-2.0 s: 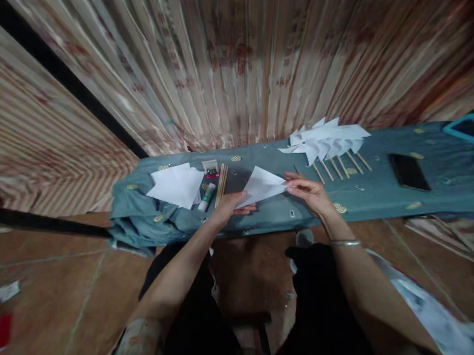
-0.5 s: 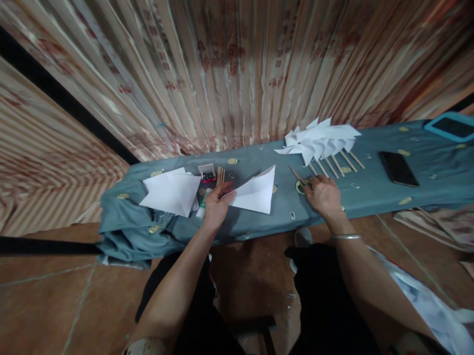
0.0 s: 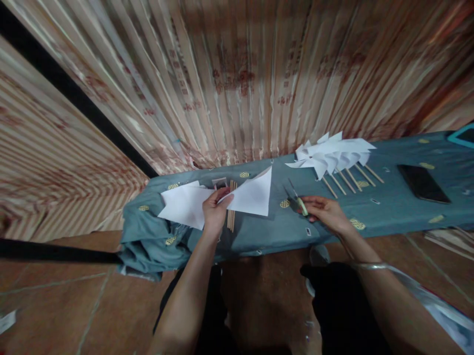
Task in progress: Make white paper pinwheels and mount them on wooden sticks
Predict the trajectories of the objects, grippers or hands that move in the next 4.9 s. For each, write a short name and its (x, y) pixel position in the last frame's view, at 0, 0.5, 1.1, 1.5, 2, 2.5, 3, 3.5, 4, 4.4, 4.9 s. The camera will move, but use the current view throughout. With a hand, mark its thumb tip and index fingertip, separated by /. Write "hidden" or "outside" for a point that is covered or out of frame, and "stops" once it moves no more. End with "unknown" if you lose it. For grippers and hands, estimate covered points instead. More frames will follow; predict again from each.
creased white paper square: (253, 194) (243, 190) (251, 195) (253, 195) (253, 196) (252, 195) (255, 198) (256, 198) (260, 201) (260, 200) (264, 203)
green-handled scissors: (298, 200) (278, 228) (275, 232) (275, 232) (274, 232) (275, 231) (275, 230) (275, 230) (276, 230) stops
left hand: (233, 195)/(230, 189) (223, 192)/(220, 187) (232, 195)/(229, 190) (234, 196)/(231, 190) (235, 197)/(231, 191) (235, 197)/(231, 191) (237, 199)/(233, 192) (238, 200)/(235, 193) (243, 201)/(239, 195) (243, 202)/(239, 195) (247, 205)/(243, 197)
right hand: (298, 205)/(298, 201) (284, 235)/(267, 227) (277, 240)/(265, 231) (278, 240)/(265, 231) (277, 239)/(265, 232) (276, 241)/(266, 231) (275, 240)/(266, 232) (274, 239)/(266, 232) (275, 238)/(273, 228) (274, 238)/(272, 232) (276, 237)/(270, 234)

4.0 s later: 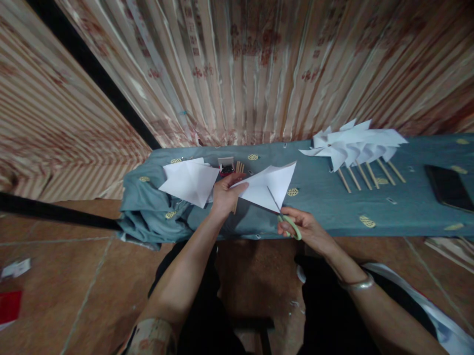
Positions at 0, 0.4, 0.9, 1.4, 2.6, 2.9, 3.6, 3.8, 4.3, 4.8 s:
creased white paper square: (267, 184) (268, 184) (272, 187) (271, 186) (269, 184) (258, 177) (274, 206) (275, 217) (282, 198) (283, 177)
green-handled scissors: (284, 216) (284, 216) (287, 218) (287, 217) (286, 219) (301, 227) (339, 189) (310, 202) (316, 195) (306, 183)
left hand: (250, 183)/(245, 176) (250, 184)/(245, 176) (254, 187)/(250, 179) (254, 188)/(250, 180) (251, 186)/(247, 178) (241, 181)/(237, 173) (257, 200)/(256, 191) (262, 207)/(262, 198) (251, 178)/(256, 180) (292, 211)/(281, 188)
right hand: (280, 224)/(276, 215) (278, 224)/(276, 218) (281, 224)/(273, 219) (280, 223)/(273, 219) (280, 225)/(274, 224) (303, 240)/(292, 235) (315, 201)/(322, 185) (299, 211)/(303, 193) (299, 203)/(305, 193) (289, 189)/(296, 181)

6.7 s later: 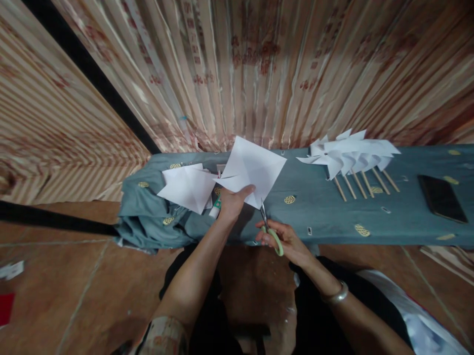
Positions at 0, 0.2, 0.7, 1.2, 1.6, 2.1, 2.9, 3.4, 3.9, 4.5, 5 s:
creased white paper square: (251, 171) (252, 171) (252, 172) (253, 173) (251, 172) (250, 172) (256, 176) (258, 177) (261, 178) stops
green-handled scissors: (268, 229) (266, 228) (266, 228) (266, 228) (266, 227) (265, 226) (267, 223) (268, 223) (269, 222) (269, 221) (271, 219)
left hand: (255, 186)/(247, 177) (255, 187)/(247, 178) (257, 189)/(249, 177) (258, 189)/(249, 177) (256, 188)/(248, 177) (256, 188)/(248, 181) (258, 192)/(254, 192) (260, 194)/(255, 190) (261, 195)/(257, 193) (262, 195)/(256, 193) (264, 198)/(258, 193)

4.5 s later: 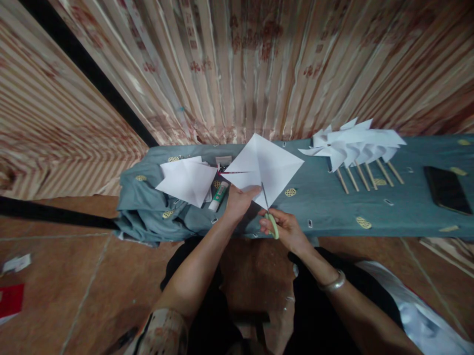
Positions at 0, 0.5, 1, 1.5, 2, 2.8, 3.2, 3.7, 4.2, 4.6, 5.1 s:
creased white paper square: (261, 170) (264, 172) (265, 173) (264, 173) (265, 174) (265, 175) (266, 175) (247, 166) (276, 195) (277, 199) (272, 179)
green-handled scissors: (269, 214) (271, 212) (272, 212) (272, 213) (271, 212) (272, 212) (272, 212) (280, 222) (324, 193) (311, 197) (307, 189)
left hand: (262, 188)/(256, 186) (264, 190)/(258, 186) (264, 192)/(260, 187) (264, 192)/(259, 186) (265, 191)/(260, 187) (265, 193)/(260, 188) (265, 193)/(261, 189) (250, 182)/(245, 176) (263, 212)/(261, 208) (263, 205)/(260, 203) (274, 196)/(268, 190)
right hand: (258, 222)/(257, 218) (259, 221)/(258, 216) (260, 219)/(258, 216) (261, 219)/(258, 217) (260, 220)/(258, 217) (260, 219)/(259, 219) (260, 218)/(259, 218) (273, 229)/(271, 229) (322, 193)/(308, 193) (294, 204)/(297, 199) (288, 187)/(294, 187)

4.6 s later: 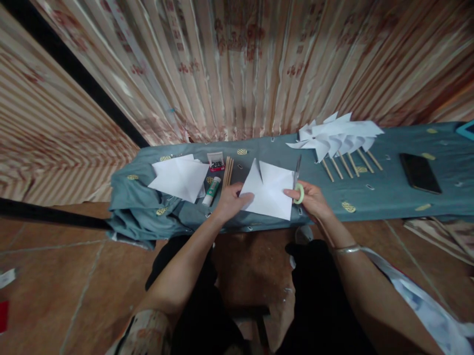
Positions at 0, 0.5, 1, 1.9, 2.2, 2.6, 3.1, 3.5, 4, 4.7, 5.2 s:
creased white paper square: (267, 189) (261, 170) (236, 160) (246, 166) (245, 166) (244, 166) (244, 167) (247, 169) (250, 171) (253, 173) (253, 173)
green-handled scissors: (298, 184) (294, 177) (266, 203) (264, 203) (263, 204) (263, 204) (262, 204) (263, 203) (265, 201) stops
left hand: (254, 196)/(251, 194) (263, 186)/(258, 181) (242, 171)/(234, 162) (247, 175)/(242, 174) (246, 176)/(241, 170) (245, 175)/(240, 171) (246, 176)/(241, 174) (248, 177)/(243, 174) (250, 179)/(245, 176) (252, 181)/(248, 177) (253, 182)/(248, 178)
right hand: (282, 192)/(286, 189) (277, 176)/(282, 177) (263, 206)/(255, 206) (257, 210)/(254, 210) (257, 211)/(254, 211) (255, 214)/(254, 212) (255, 213)/(255, 212) (255, 212)/(254, 211) stops

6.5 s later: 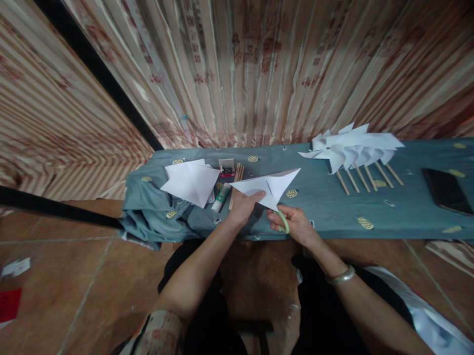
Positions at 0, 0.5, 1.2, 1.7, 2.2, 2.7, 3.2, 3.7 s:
creased white paper square: (266, 185) (257, 175) (269, 184) (283, 191) (275, 183) (266, 174) (250, 163) (256, 165)
green-handled scissors: (278, 211) (279, 214) (321, 192) (320, 190) (310, 183) (302, 190) (270, 228) (272, 224)
left hand: (266, 193)/(262, 187) (259, 185)/(253, 183) (267, 198)/(263, 188) (271, 196)/(271, 195) (286, 198)/(277, 191) (273, 188)/(260, 178) (256, 179)/(247, 174) (261, 181)/(254, 178)
right hand: (266, 219)/(271, 219) (273, 221)/(271, 225) (299, 200)/(308, 187) (301, 197)/(307, 189) (292, 187)/(298, 182) (288, 191)/(287, 192) (262, 236)/(257, 230) (265, 231)/(258, 229)

